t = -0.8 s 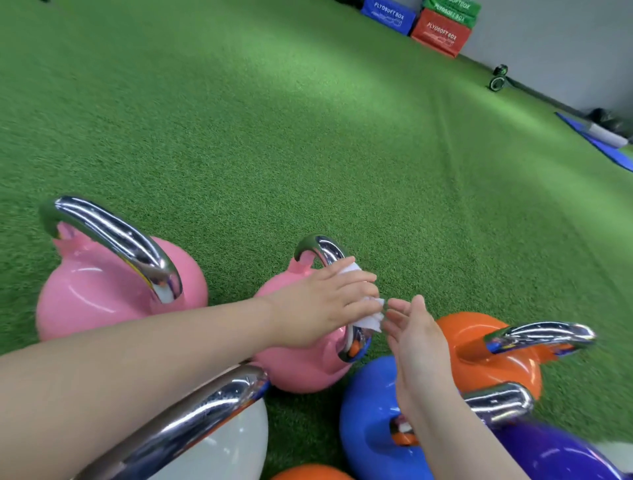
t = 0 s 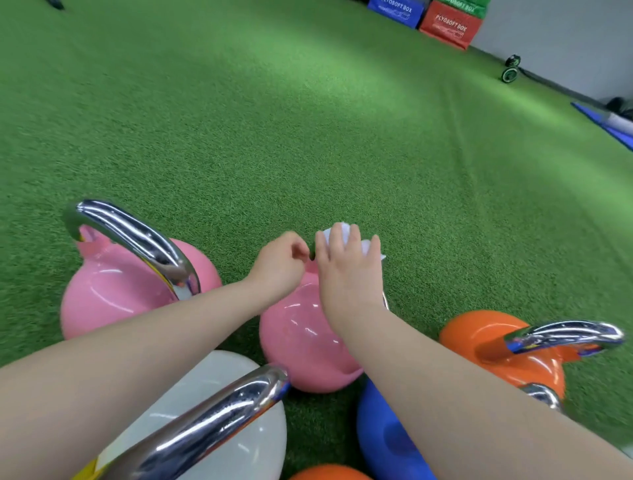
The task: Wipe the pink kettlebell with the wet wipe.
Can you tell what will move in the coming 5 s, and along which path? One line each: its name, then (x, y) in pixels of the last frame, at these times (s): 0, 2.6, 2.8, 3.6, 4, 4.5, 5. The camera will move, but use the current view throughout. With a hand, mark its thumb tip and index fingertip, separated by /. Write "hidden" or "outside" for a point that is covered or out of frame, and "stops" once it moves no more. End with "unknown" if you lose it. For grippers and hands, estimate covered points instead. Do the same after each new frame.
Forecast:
white wet wipe: (348, 238) (338, 364) (338, 363) (347, 374) (340, 373) (360, 358) (351, 355)
left hand: (293, 259)/(309, 257) (317, 355)/(345, 352) (315, 355)/(345, 347) (310, 334)/(332, 339) (306, 331)/(327, 335) (311, 330)/(328, 328) (312, 333)/(326, 326)

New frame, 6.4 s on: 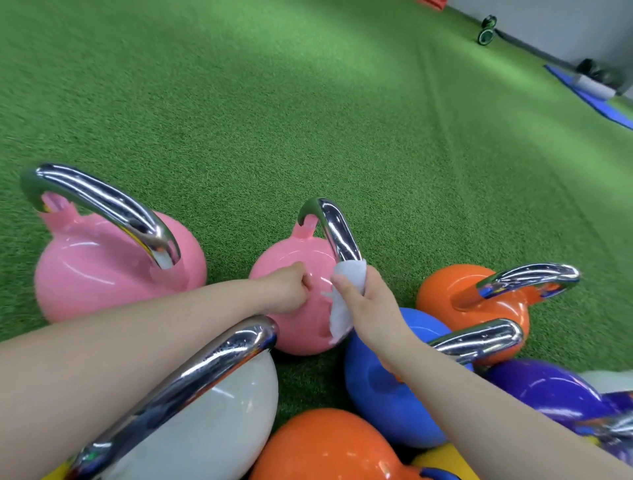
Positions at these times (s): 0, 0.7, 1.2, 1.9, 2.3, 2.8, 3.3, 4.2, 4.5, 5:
white wet wipe: (345, 292) (328, 225) (344, 261) (313, 212) (328, 234) (346, 241) (330, 253) (292, 263) (278, 277) (285, 282)
left hand: (303, 292)/(312, 287) (304, 299)/(316, 257) (305, 299)/(318, 256) (285, 238)/(290, 238) (283, 175)/(295, 167) (374, 190)/(367, 200) (354, 219)/(333, 232) (289, 223)/(311, 242) (279, 243)/(294, 271) (284, 289)/(275, 274)
right hand: (331, 273)/(338, 264) (314, 200)/(324, 223) (319, 217)/(322, 253) (298, 221)/(316, 224) (298, 200)/(301, 243) (345, 227)/(330, 233) (347, 271)/(342, 260) (347, 290)/(345, 269) (319, 302)/(316, 254) (322, 306)/(314, 254)

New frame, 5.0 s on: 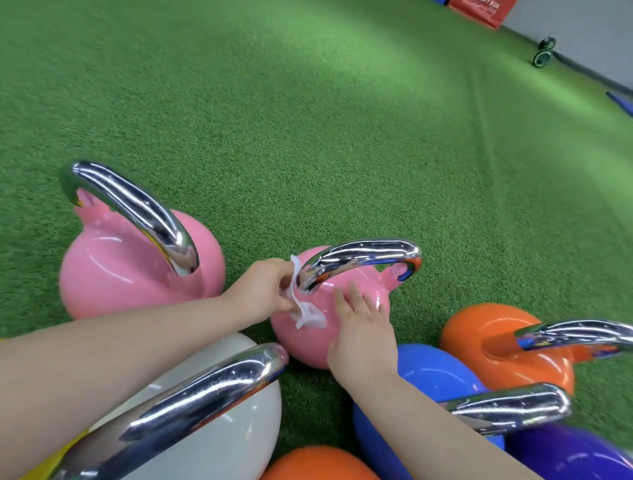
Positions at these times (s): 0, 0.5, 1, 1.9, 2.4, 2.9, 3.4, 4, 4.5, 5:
white wet wipe: (302, 300) (300, 301) (305, 309) (306, 303) (312, 283) (373, 256) (340, 253) (328, 273) (370, 250) (402, 270)
left hand: (300, 308)/(293, 291) (298, 305)/(301, 291) (302, 312)/(287, 305) (279, 332)/(287, 325) (320, 290)/(316, 279) (382, 236)/(350, 247) (332, 242)/(357, 197) (283, 230)/(308, 211) (285, 256)/(307, 238) (295, 272)/(300, 253)
right hand: (339, 333)/(336, 275) (334, 335)/(335, 280) (324, 343)/(316, 325) (322, 321)/(323, 289) (320, 277)/(311, 274) (413, 239)/(370, 251) (355, 255)/(323, 213) (312, 259)/(306, 254) (355, 252)/(375, 256) (386, 265)/(389, 260)

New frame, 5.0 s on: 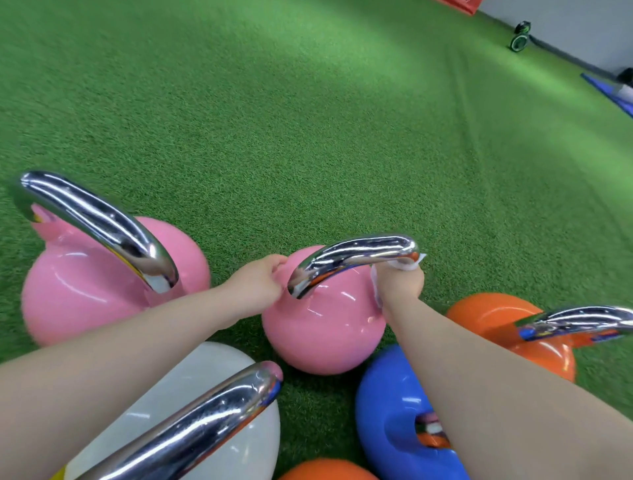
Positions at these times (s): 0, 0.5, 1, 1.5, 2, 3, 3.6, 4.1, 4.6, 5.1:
white wet wipe: (398, 266) (399, 269) (398, 268) (349, 308) (182, 244) (139, 256) (81, 207) (145, 228) (136, 211) (37, 242)
pink kettlebell with chrome handle: (113, 269) (113, 269) (113, 269) (113, 269) (113, 269) (106, 289) (101, 283) (129, 280) (119, 279) (106, 282)
left hand: (286, 277)/(290, 255) (280, 282)/(281, 250) (276, 285)/(277, 250) (251, 310)/(260, 278) (192, 247)/(183, 237) (179, 226)/(138, 234) (100, 165)/(69, 193) (171, 165)/(146, 191) (123, 152)/(104, 187) (7, 206)/(19, 216)
right hand: (380, 262)/(383, 256) (376, 266)/(376, 270) (376, 263)/(390, 281) (337, 281)/(354, 290) (128, 201)/(119, 201) (185, 217)/(173, 210) (105, 261)/(120, 244) (166, 218)/(193, 188) (157, 291)/(127, 262) (145, 281)/(132, 262)

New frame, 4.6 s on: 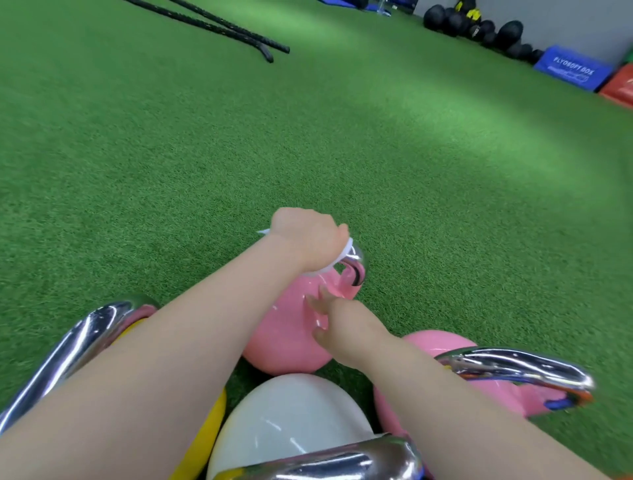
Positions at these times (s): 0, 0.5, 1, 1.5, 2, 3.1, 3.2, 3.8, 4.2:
white wet wipe: (331, 259) (261, 259) (249, 269) (250, 273) (317, 231) (250, 285) (253, 285) (251, 279) (265, 244)
left hand: (340, 216)/(319, 236) (254, 231)/(262, 240) (241, 263)/(262, 264) (271, 266)/(257, 274) (299, 240)/(293, 240) (295, 278)/(235, 276) (292, 280)/(239, 271) (255, 287)/(247, 279) (275, 256)/(265, 225)
right hand: (320, 324)/(302, 292) (314, 313)/(304, 293) (312, 308)/(303, 293) (309, 317)/(303, 289) (309, 320)/(304, 291) (307, 325)/(300, 287) (308, 324)/(300, 285) (254, 303)/(232, 273) (277, 290)/(268, 243)

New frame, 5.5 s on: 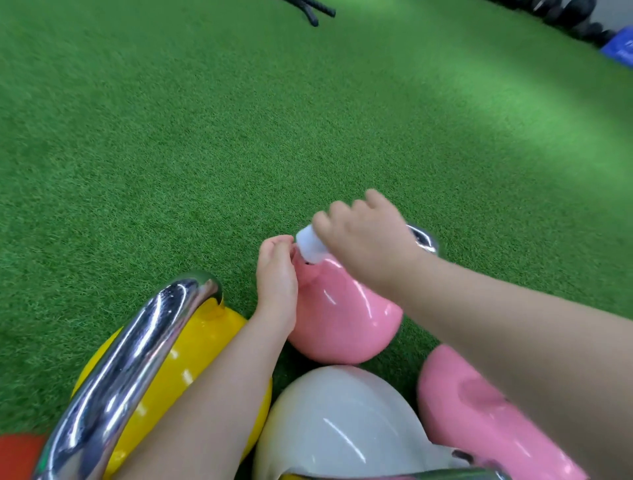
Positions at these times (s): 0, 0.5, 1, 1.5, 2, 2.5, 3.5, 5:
white wet wipe: (313, 243) (415, 239) (332, 227) (421, 244) (411, 278) (415, 274) (417, 264) (418, 284)
left hand: (288, 242)/(296, 236) (295, 245)/(305, 245) (298, 241)/(307, 242) (298, 241)/(315, 245) (290, 237)/(312, 251) (290, 239)/(315, 254) (290, 238)/(313, 256) (292, 235)/(310, 257)
right hand: (335, 232)/(331, 234) (413, 255)/(411, 240) (306, 223)/(307, 221) (399, 250)/(405, 241) (392, 268)/(387, 282) (383, 258)/(395, 267) (410, 251)/(411, 254) (440, 234)/(396, 247)

